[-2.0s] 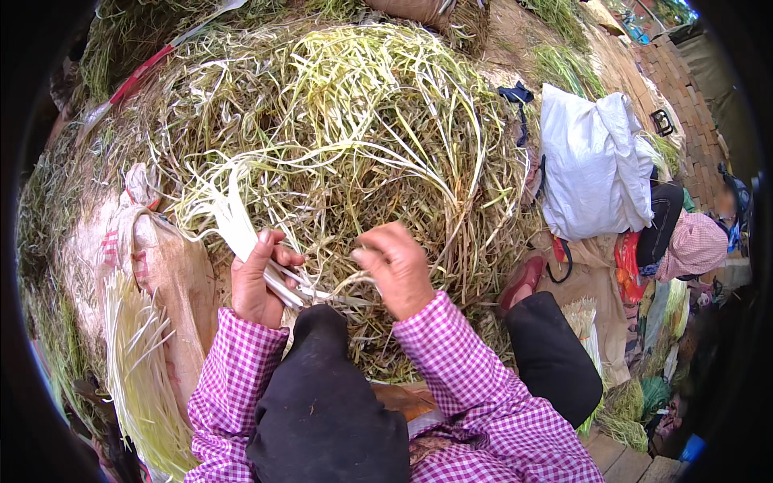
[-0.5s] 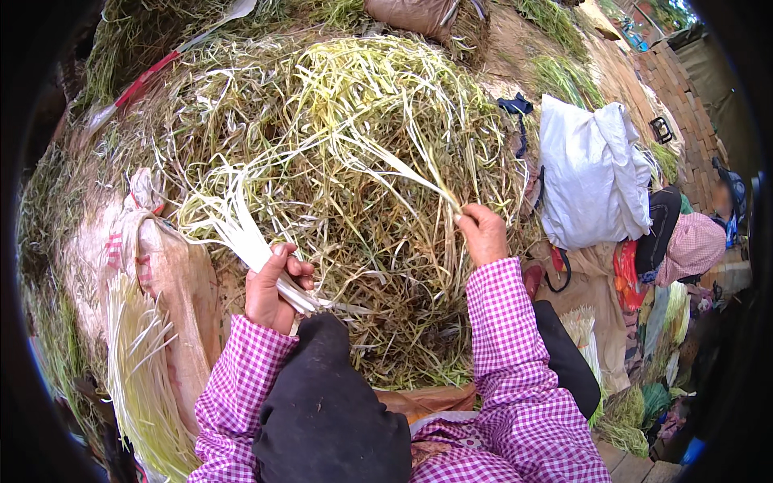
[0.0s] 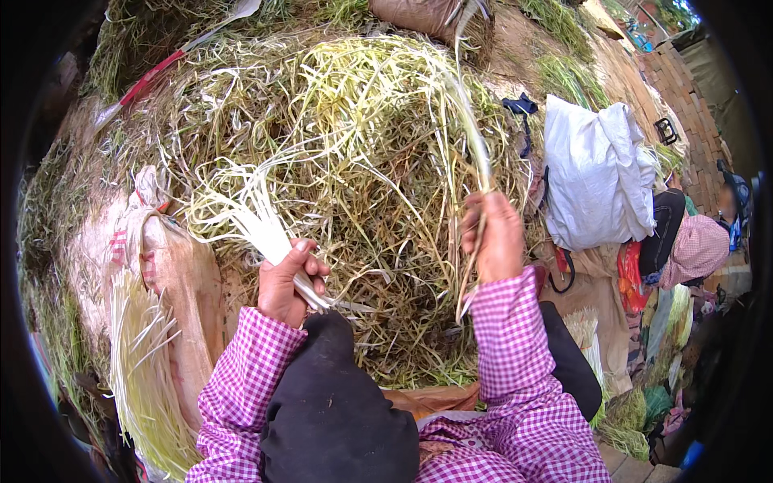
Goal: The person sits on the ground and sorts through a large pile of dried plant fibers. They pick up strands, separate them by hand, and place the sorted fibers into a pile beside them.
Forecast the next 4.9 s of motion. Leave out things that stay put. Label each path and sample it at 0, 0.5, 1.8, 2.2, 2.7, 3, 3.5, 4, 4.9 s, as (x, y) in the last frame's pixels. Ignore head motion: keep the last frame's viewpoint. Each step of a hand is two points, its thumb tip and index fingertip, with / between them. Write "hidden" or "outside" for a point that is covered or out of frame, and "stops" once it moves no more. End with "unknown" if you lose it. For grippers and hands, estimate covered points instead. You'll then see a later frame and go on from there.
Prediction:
bunch of white peeled stalks: (271, 238) (276, 242) (140, 235) (111, 220) (175, 210) (240, 266) (246, 267) (246, 250) (288, 230)
long pale stalk with brown sheath: (476, 147) (311, 223) (250, 242) (246, 226) (269, 224) (294, 244) hidden hidden hidden
long pale stalk with brown sheath: hidden hidden hidden hidden hidden hidden (436, 180) (439, 173) (402, 193)
left hand: (302, 243)/(307, 245) (317, 257)/(311, 241) (174, 216)/(171, 211) (129, 192)/(127, 186) (211, 195)/(208, 192) (280, 274)/(284, 259) (285, 277)/(295, 267) (288, 258)/(295, 253) (334, 241)/(330, 231)
right hand: (491, 198)/(471, 205) (340, 293)/(334, 288) (409, 288)/(413, 284) (428, 303)/(426, 296) (337, 317)/(332, 312) (325, 322)/(323, 322) (453, 242)/(456, 235) (460, 233)/(469, 231) (408, 247)/(405, 243)

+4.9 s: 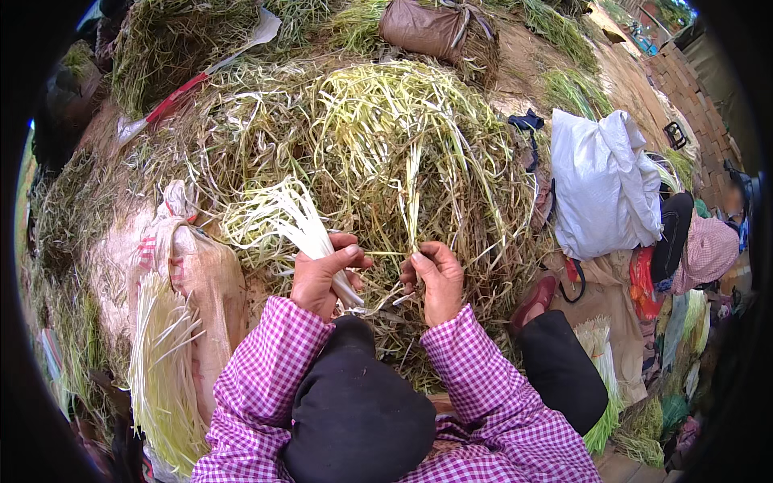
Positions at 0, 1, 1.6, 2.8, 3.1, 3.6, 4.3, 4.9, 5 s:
bunch of white peeled stalks: (312, 238) (317, 246) (283, 247) (233, 248) (197, 246) (290, 251) (290, 256) (290, 269) (263, 264)
long pale stalk with brown sheath: (413, 205) (360, 218) (372, 274) (286, 265) (267, 264) (331, 233) (337, 260) (335, 272) (299, 259)
left hand: (352, 248)/(349, 240) (365, 273)/(363, 262) (326, 252)/(319, 246) (264, 247)/(260, 237) (225, 235)/(222, 231) (328, 263)/(326, 254) (328, 269)/(325, 261) (321, 290)/(322, 282) (296, 275)/(298, 267)
right hand: (419, 254)/(416, 251) (380, 268)/(380, 255) (421, 263)/(422, 255) (348, 299)/(349, 309) (424, 327)/(425, 325) (334, 241)/(332, 240) (356, 277)/(357, 254) (399, 224)/(399, 227) (417, 224)/(414, 227)

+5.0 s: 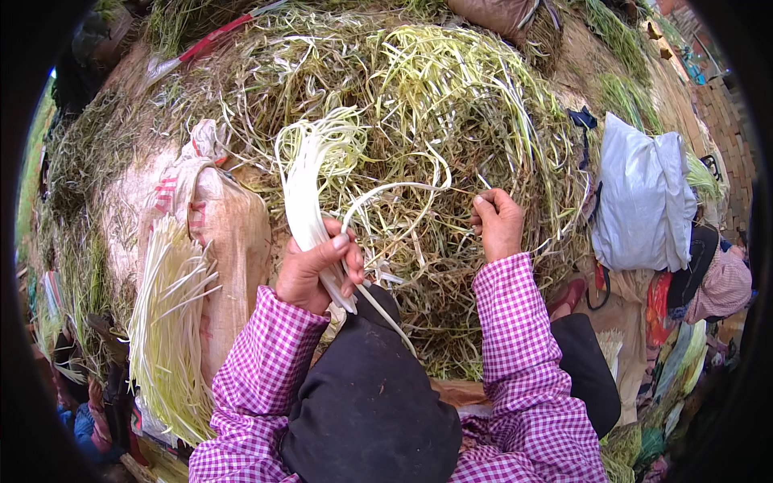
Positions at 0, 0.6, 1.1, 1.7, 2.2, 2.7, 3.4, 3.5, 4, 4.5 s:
bunch of white peeled stalks: (306, 220) (271, 203) (271, 201) (312, 220) (233, 186) (193, 152) (298, 207) (288, 197) (271, 184) (320, 218)
long pale stalk with brown sheath: (348, 220) (314, 232) (313, 236) (346, 242) (301, 228) (286, 196) (358, 238) (354, 230) (357, 221) hidden
left hand: (344, 237)/(347, 229) (304, 208)/(307, 201) (303, 205)/(315, 197) (344, 230)/(359, 219) (263, 181)/(266, 176) (230, 136)/(229, 133) (353, 223)/(354, 210) (334, 204)/(333, 190) (311, 177)/(313, 166) (356, 226)/(363, 225)
right hand: (473, 200)/(470, 203) (395, 267)/(387, 243) (394, 286)/(383, 262) (385, 255)/(383, 211) (397, 289)/(391, 296) (426, 281)/(427, 269) (410, 245)/(406, 251) (421, 250)/(420, 256) (415, 278)/(406, 279) (502, 208)/(514, 205)

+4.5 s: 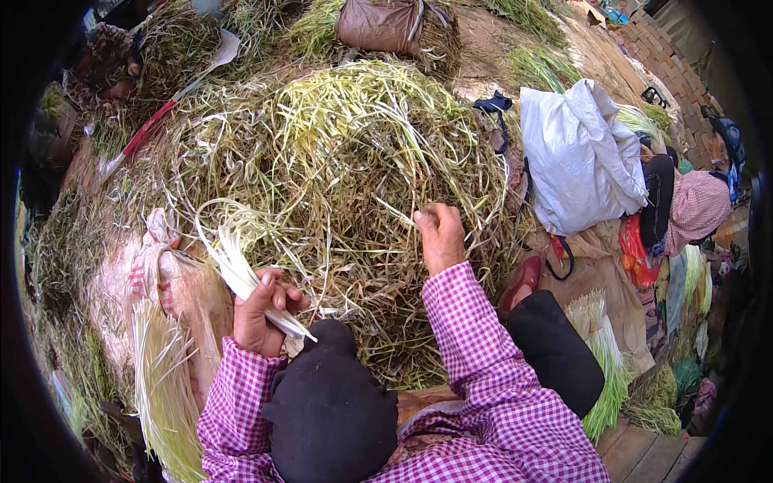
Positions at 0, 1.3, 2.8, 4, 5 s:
bunch of white peeled stalks: (240, 274) (247, 246) (230, 266) (190, 248) (258, 242)
thin withered plant strands: (423, 199) (400, 300) (329, 272) hidden hidden
long pale stalk with brown sheath: hidden hidden hidden (387, 152) (361, 211)
left hand: (268, 274)/(276, 271) (277, 244)/(283, 240) (275, 269)/(266, 264) (225, 250)/(222, 243) (296, 251)/(294, 242)
right hand: (410, 220)/(425, 213) (382, 368)/(372, 359) (369, 298)/(373, 303) (399, 213)/(403, 212) (351, 275)/(344, 275)

